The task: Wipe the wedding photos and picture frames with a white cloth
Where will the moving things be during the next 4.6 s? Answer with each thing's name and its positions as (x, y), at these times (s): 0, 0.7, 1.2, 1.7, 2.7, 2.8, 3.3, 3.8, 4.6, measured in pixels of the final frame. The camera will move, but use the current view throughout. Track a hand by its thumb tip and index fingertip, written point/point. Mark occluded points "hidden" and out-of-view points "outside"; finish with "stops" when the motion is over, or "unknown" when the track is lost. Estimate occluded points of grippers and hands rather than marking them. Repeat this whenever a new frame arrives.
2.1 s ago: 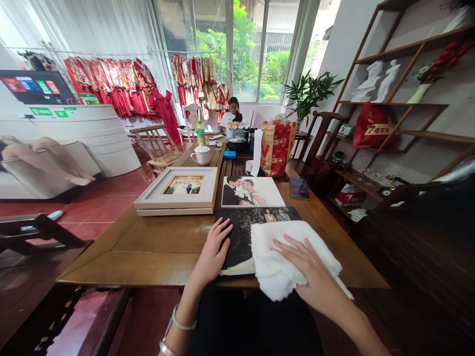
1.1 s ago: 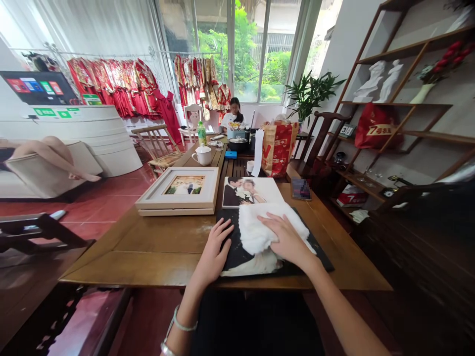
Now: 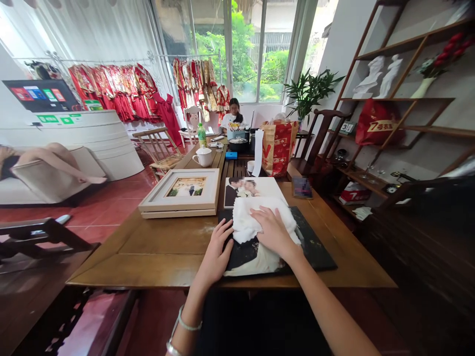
white cloth: (264, 221) (262, 231) (272, 273) (295, 213) (278, 228) (274, 243) (257, 223) (285, 272) (319, 241)
dark wedding photo board with white back and stand: (270, 240) (270, 240) (270, 240) (270, 240) (270, 240) (270, 240) (270, 240) (270, 240) (263, 254)
left hand: (232, 240)/(239, 228) (230, 236)/(232, 218) (229, 235)/(230, 218) unknown
right hand: (263, 233)/(247, 215) (258, 248)/(241, 228) (282, 305)/(244, 269) (290, 224)/(278, 208) (274, 243)/(259, 223) (271, 264)/(251, 238) (249, 241)/(237, 224) (302, 291)/(269, 278) (326, 257)/(307, 239)

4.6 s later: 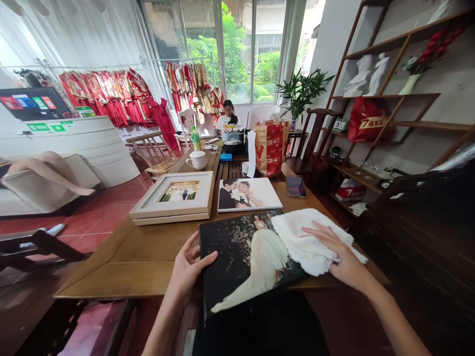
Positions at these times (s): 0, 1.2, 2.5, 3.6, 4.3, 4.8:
white cloth: (313, 240) (327, 249) hidden (305, 230) (329, 220) (291, 232)
dark wedding photo board with white back and stand: (256, 257) (255, 219) (244, 262) (259, 246) stops
left hand: (217, 251)/(200, 230) (199, 250)/(197, 243) (205, 243)/(205, 247) (225, 234)/(212, 245) (223, 238)/(221, 229) (230, 247)/(228, 228)
right hand: (320, 257)/(301, 239) (272, 238)/(274, 222) unknown

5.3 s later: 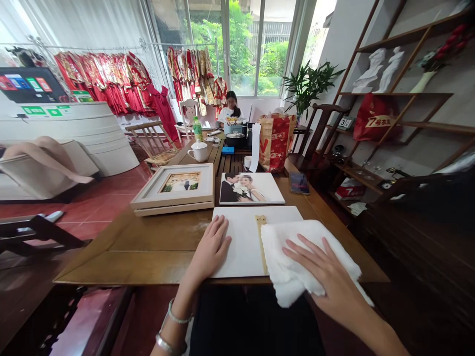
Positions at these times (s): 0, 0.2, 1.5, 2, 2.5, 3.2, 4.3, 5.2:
white cloth: (309, 259) (303, 243) (294, 224) (293, 231) (290, 246) (269, 228) (264, 258) (286, 230)
right hand: (317, 284)/(282, 251) (310, 263)/(285, 243) (292, 241)/(274, 216) (292, 249)/(273, 223) (292, 269)/(267, 235) (268, 250)/(249, 223) (269, 288)/(239, 253) (285, 250)/(267, 225)

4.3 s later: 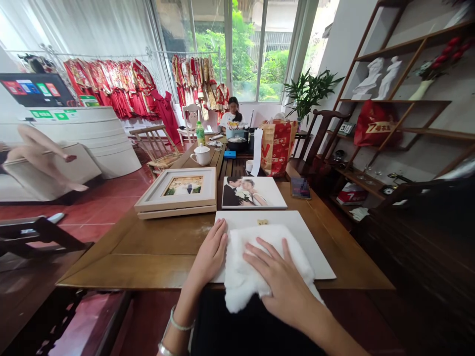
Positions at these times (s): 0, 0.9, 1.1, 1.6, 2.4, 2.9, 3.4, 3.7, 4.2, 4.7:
white cloth: (267, 263) (289, 235) (292, 221) (312, 258) (307, 262) (293, 233) (307, 234) (297, 219) (306, 264) (268, 241)
right hand: (272, 294)/(242, 258) (288, 256)/(269, 230) (287, 235)/(274, 216) (319, 282)/(285, 248) (320, 291)/(284, 255) (297, 254)/(274, 230) (317, 253)/(290, 231) (298, 236)/(280, 217) (321, 283)/(288, 258) (273, 268)/(247, 240)

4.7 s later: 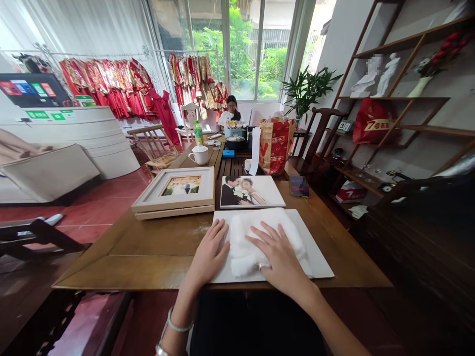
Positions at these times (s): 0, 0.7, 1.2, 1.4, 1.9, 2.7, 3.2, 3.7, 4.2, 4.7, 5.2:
white cloth: (266, 240) (277, 220) (289, 262) (294, 229) (266, 238) (251, 223) (272, 261) (291, 227) (308, 235) (307, 240) (305, 231)
right hand: (271, 267)/(245, 239) (276, 234)/(263, 215) (300, 291)/(269, 254) (291, 244)/(276, 222) (269, 260)/(245, 238) (246, 241)/(230, 227) (280, 291)/(247, 268) (294, 246)/(272, 223) (315, 255)/(289, 229) (306, 258)/(285, 231) (305, 245)/(287, 226)

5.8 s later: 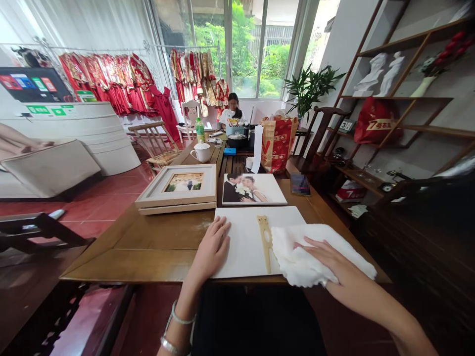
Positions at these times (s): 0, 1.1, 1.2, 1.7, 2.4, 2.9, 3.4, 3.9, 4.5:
white cloth: (318, 254) (304, 236) (297, 223) (277, 251) (284, 213) (288, 249) (274, 221) (276, 269) (260, 217)
right hand: (329, 279)/(296, 246) (307, 257)/(282, 232) (295, 240)/(277, 220) (289, 283)/(250, 250) (285, 230)/(265, 211) (301, 278)/(259, 249) (277, 237)/(259, 214) (294, 288)/(254, 263) (261, 231)/(246, 212)

